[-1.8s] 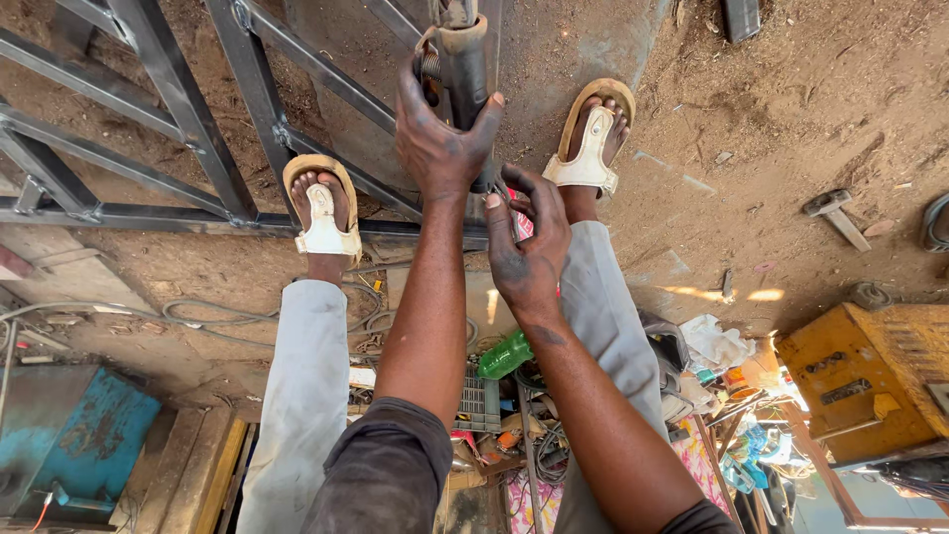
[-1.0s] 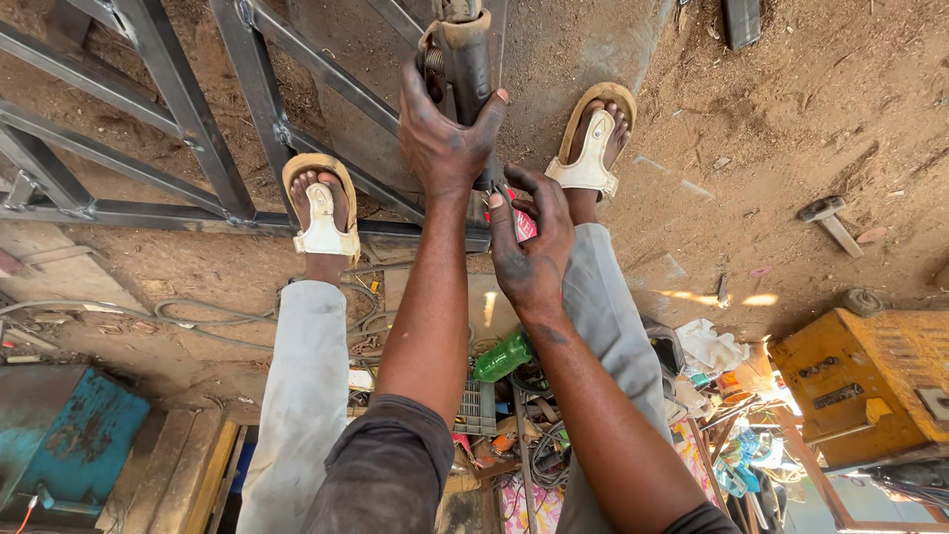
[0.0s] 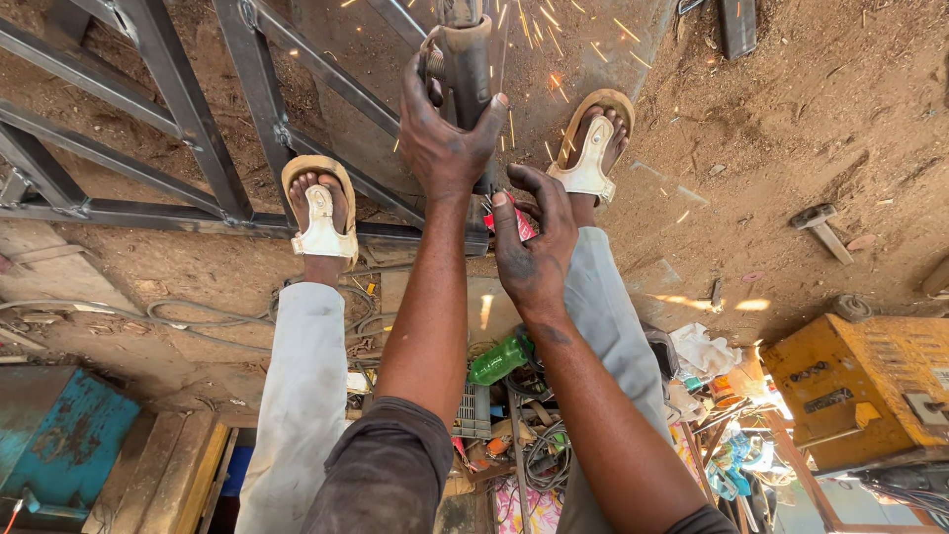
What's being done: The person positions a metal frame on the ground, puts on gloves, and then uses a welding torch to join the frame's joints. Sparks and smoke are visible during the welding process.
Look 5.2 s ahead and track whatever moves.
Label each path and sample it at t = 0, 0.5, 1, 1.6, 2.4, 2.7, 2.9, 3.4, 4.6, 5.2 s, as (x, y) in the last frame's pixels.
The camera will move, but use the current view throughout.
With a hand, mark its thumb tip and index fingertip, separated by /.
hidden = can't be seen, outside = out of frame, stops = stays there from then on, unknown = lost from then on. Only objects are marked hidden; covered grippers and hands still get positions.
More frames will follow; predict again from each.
black welding electrode holder: (466, 64) (459, 64) (462, 59) (460, 57) (393, 73) (320, 68) (302, 58) (272, 40) (268, 34) (270, 31)
left hand: (498, 101)/(418, 54) (494, 98)/(416, 55) (496, 92)/(417, 49) (493, 91)/(417, 50) (437, 101)/(344, 75) (365, 82)/(275, 75) (342, 65)/(249, 62) (307, 46)/(223, 43) (307, 39)/(214, 34) (309, 30)/(214, 36)
right hand: (499, 195)/(513, 168) (501, 195)/(515, 169) (503, 196)/(516, 170) (500, 194)/(513, 170) (482, 190)/(493, 167) (462, 189)/(471, 168) (451, 188)/(459, 167) (443, 182)/(451, 161) (448, 176)/(455, 154) (450, 173)/(459, 152)

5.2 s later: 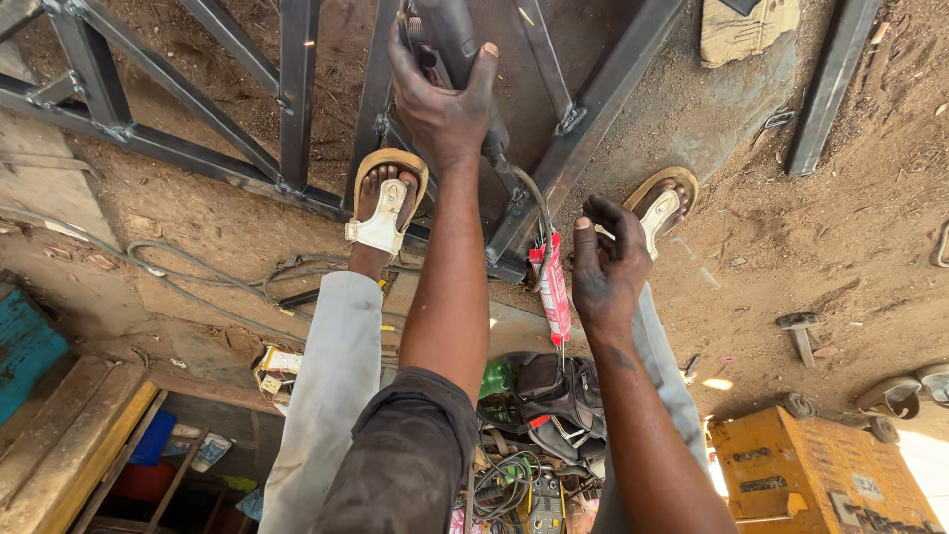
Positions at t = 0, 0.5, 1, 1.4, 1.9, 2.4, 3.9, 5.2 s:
left hand: (490, 49)/(392, 23) (484, 47)/(387, 28) (483, 48)/(397, 28) (483, 58)/(395, 35) (500, 54)/(411, 26) (496, 54)/(407, 28) (492, 45)/(416, 24) (485, 39)/(396, 14)

